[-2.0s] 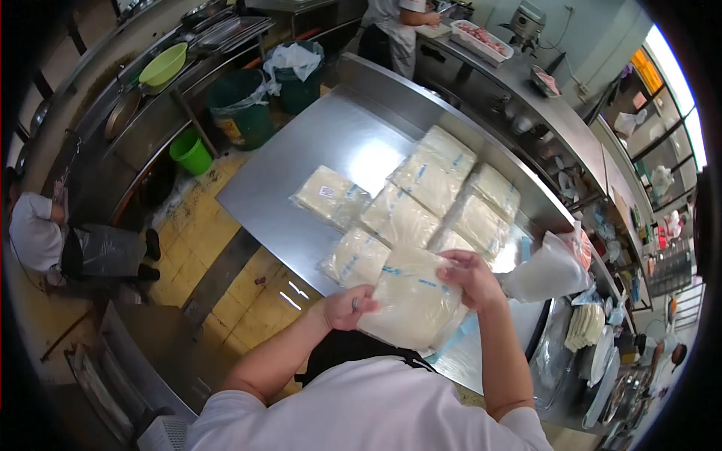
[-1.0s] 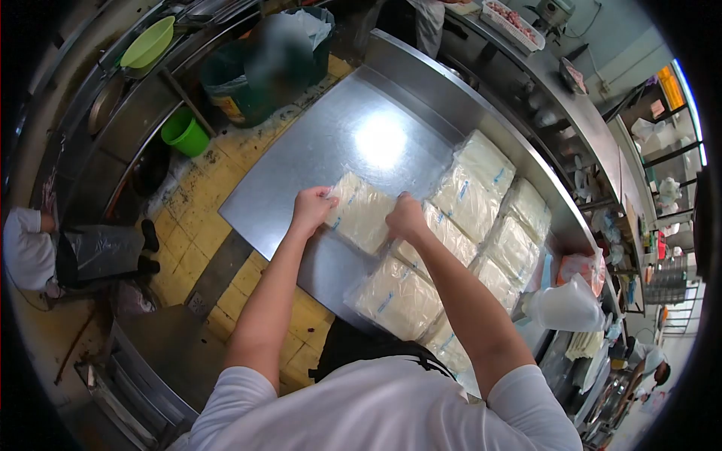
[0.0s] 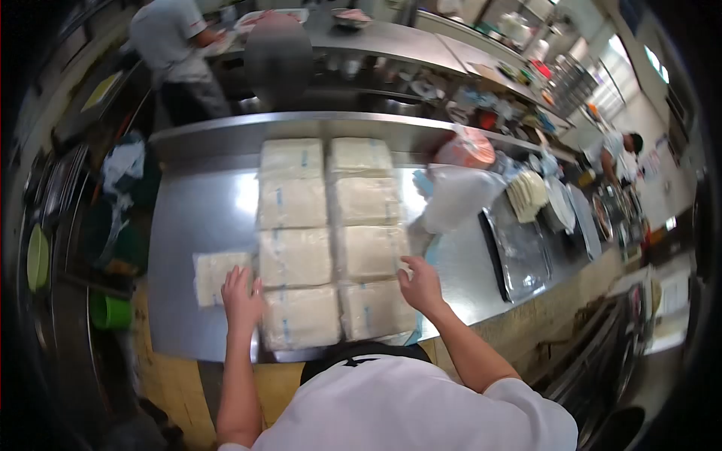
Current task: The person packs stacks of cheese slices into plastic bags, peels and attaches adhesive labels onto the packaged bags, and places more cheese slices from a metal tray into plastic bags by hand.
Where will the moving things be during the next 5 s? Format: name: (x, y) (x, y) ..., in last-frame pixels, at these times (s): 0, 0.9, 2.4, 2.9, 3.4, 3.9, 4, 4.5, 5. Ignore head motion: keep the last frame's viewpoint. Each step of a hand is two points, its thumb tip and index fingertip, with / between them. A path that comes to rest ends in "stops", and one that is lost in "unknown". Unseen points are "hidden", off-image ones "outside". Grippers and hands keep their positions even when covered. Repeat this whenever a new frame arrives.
blue-backed label strip: (416, 321) (459, 278) (474, 267) (452, 274) (465, 274) (464, 268) (457, 269) (439, 266) (435, 277)
white printed label: hidden hidden hidden hidden hidden hidden (472, 289) (382, 247) (385, 252)
left hand: (257, 282)/(247, 270) (446, 300)/(444, 297) (471, 278)/(473, 282) (444, 292)/(447, 296) (456, 290)/(460, 294) (458, 280)/(459, 288) (452, 281)/(453, 289) (449, 303)/(451, 308) (441, 288)/(443, 290)
right hand: (398, 272)/(402, 261) (457, 289)/(459, 286) (481, 289)/(485, 280) (457, 307)/(461, 297) (471, 303)/(475, 293) (476, 300)/(480, 297) (475, 302)/(478, 299) (383, 245)/(388, 245) (454, 264)/(457, 253)

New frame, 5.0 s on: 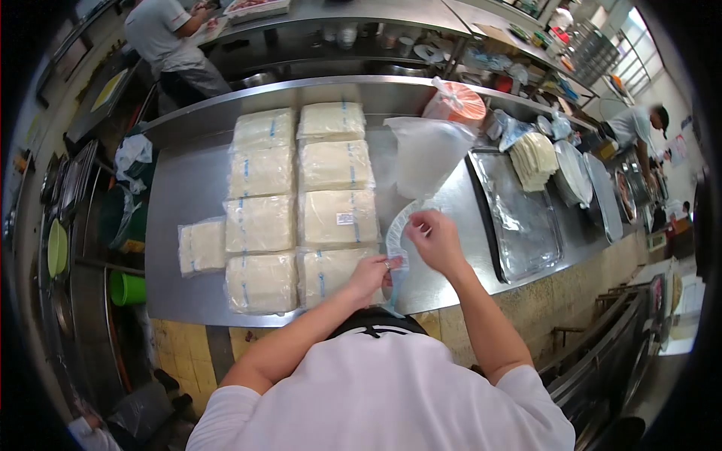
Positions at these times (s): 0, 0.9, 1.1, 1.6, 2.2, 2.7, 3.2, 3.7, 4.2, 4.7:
blue-backed label strip: (395, 246) (398, 249) (415, 257) (413, 261) (406, 252) (402, 240) (383, 228) (380, 247) (383, 239) (402, 229)
white printed label: hidden hidden (351, 267) (340, 278) stops
white printed label: hidden hidden hidden hidden hidden hidden (372, 246) (334, 161) stops
left hand: (399, 259)/(404, 262) (399, 265)/(402, 268) (412, 283)/(413, 287) (409, 280)/(410, 286) (400, 251)/(410, 255) (391, 252)/(403, 253) (373, 243)/(384, 242) (379, 241)/(385, 248) (380, 240)/(387, 246) (400, 236)/(407, 249)
right hand: (407, 232)/(413, 220) (394, 275)/(398, 273) (353, 267)/(358, 265) (348, 268)/(356, 251) (411, 270)/(411, 257) (401, 263)/(402, 254) (378, 251)/(381, 248) (331, 158)/(338, 158) (391, 214)/(395, 207) (400, 251)/(403, 243)

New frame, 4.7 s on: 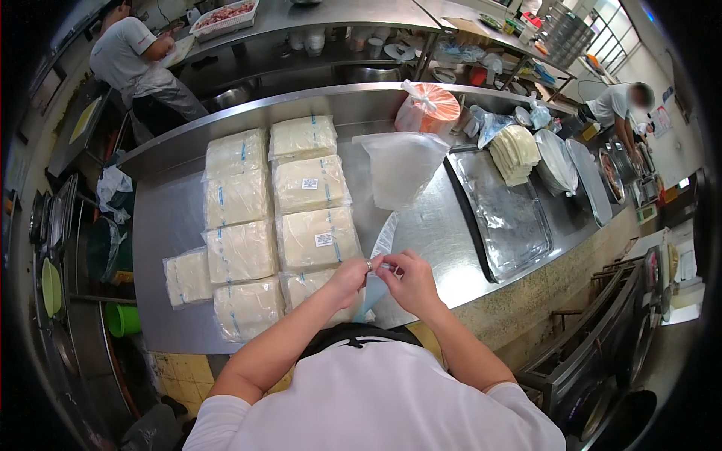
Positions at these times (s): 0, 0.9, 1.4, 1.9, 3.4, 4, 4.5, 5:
blue-backed label strip: (381, 248) (383, 270) (378, 270) (352, 253) (364, 252) (369, 263) (348, 276) (346, 264)
white printed label: hidden hidden hidden (347, 280) (297, 137) stops
white printed label: hidden hidden hidden hidden hidden hidden (269, 262) (242, 249)
left hand: (379, 255)/(388, 266) (380, 278)/(380, 295) (377, 280)/(376, 294) (351, 265)/(357, 273) (359, 262)/(369, 270) (362, 272)/(369, 279) (340, 282)/(348, 288) (336, 288)/(343, 275)
right hand: (381, 272)/(383, 263) (389, 303)/(391, 292) (382, 303)/(382, 295) (359, 287)/(358, 285) (366, 280)/(367, 265) (372, 291)/(369, 284) (269, 263)/(274, 260) (243, 245)/(250, 232)

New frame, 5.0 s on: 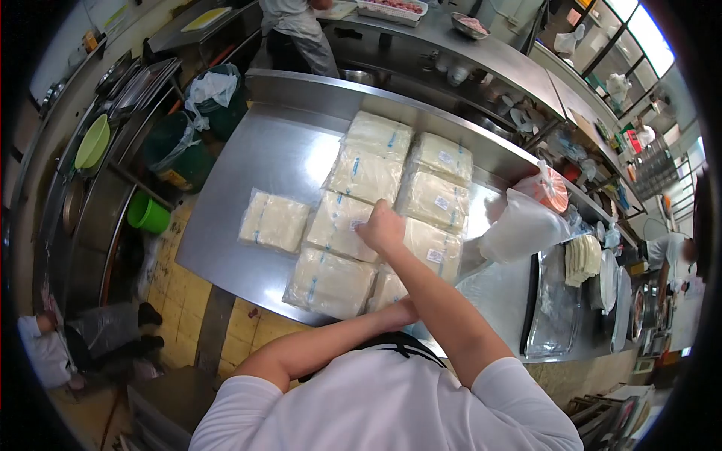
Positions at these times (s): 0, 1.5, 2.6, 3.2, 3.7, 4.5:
blue-backed label strip: (457, 288) (458, 283) (428, 286) (448, 277) (462, 287) (444, 262)
white printed label: hidden (441, 293) (375, 179) stops
left hand: (442, 304)/(445, 295) (443, 284)/(447, 289) (428, 286)/(423, 298) (439, 284)/(442, 290) (440, 288)/(445, 293) (418, 269)/(429, 271)
right hand: (366, 224)/(377, 215) (448, 299)/(451, 293) (386, 175)/(400, 165) (451, 286)/(455, 276) (453, 308)/(454, 305) (430, 275)/(431, 266)

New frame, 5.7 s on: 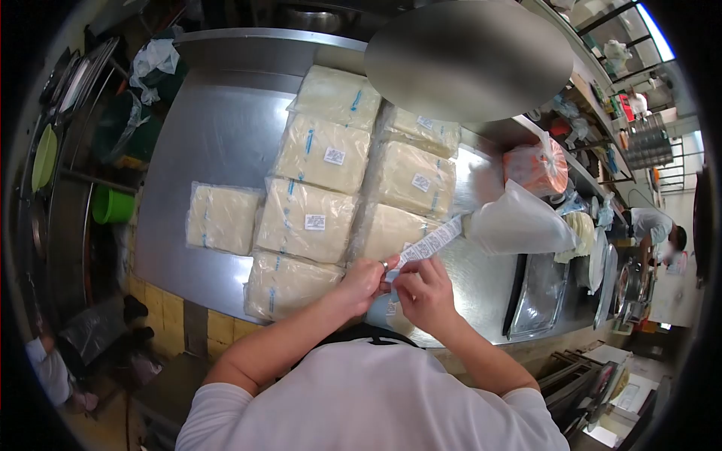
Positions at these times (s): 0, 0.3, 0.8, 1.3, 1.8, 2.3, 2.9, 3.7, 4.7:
blue-backed label strip: (417, 251) (399, 261) (406, 259) (415, 256) (439, 280) (433, 313) (416, 304) (444, 289) (437, 239)
white printed label: hidden (392, 224) (343, 95) stops
white printed label: hidden hidden hidden hidden hidden (419, 361) (355, 330) (292, 292) (292, 292)
left hand: (395, 258)/(402, 265) (392, 266)/(395, 280) (396, 278)/(393, 285) (401, 286)/(403, 286) (428, 298)/(432, 304) (417, 317)/(426, 314) (400, 329)/(407, 330) (459, 292)/(462, 289) (427, 299)/(421, 282)
right hand: (399, 286)/(401, 284) (396, 226)/(404, 224) (342, 89)/(351, 89) (415, 171)/(420, 167) (437, 323)/(442, 313) (430, 363)/(434, 366) (291, 291)/(298, 286) (485, 322)/(491, 313) (508, 320)/(510, 311)

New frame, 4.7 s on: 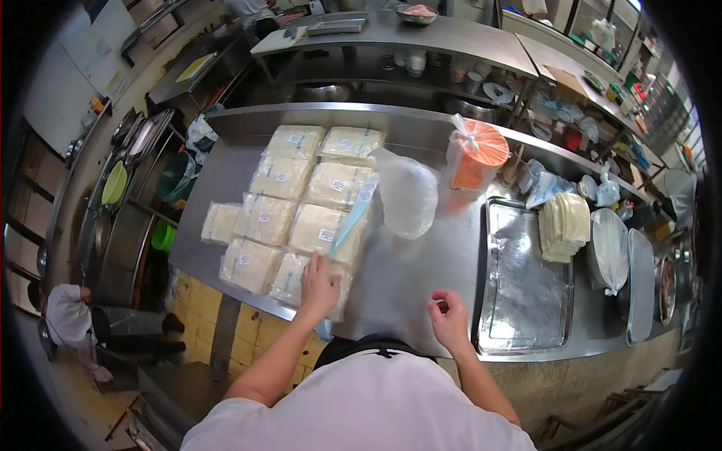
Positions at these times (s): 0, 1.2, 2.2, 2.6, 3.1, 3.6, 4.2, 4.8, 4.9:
blue-backed label strip: (349, 225) (373, 230) stops
clear plastic bag: (406, 193) (406, 193) (434, 298) (398, 279) (399, 288) (393, 289) (396, 287) (391, 278) (394, 278)
rectangular metal tray: (526, 276) (526, 276) (526, 276) (526, 279) (518, 309) (540, 306) stops
unwrapped stack of cheese slices: (563, 227) (563, 227) (563, 227) (563, 227) (537, 244) (528, 245) (533, 248) stops
left hand: (336, 274)/(327, 255) (371, 292)/(376, 282) (414, 288)/(426, 293) (420, 291)/(416, 290) (412, 297)/(402, 302) (407, 297)/(402, 304) (408, 294)/(413, 288) (397, 286)/(402, 279) (405, 288)/(407, 282)
right hand: (430, 304)/(435, 296) (388, 154)/(395, 131) (485, 298)/(476, 300) (484, 288)/(493, 283) (493, 363)/(492, 358) (466, 331)/(490, 315) (511, 299)/(531, 285) (532, 254)/(532, 234) (534, 251)/(534, 227)

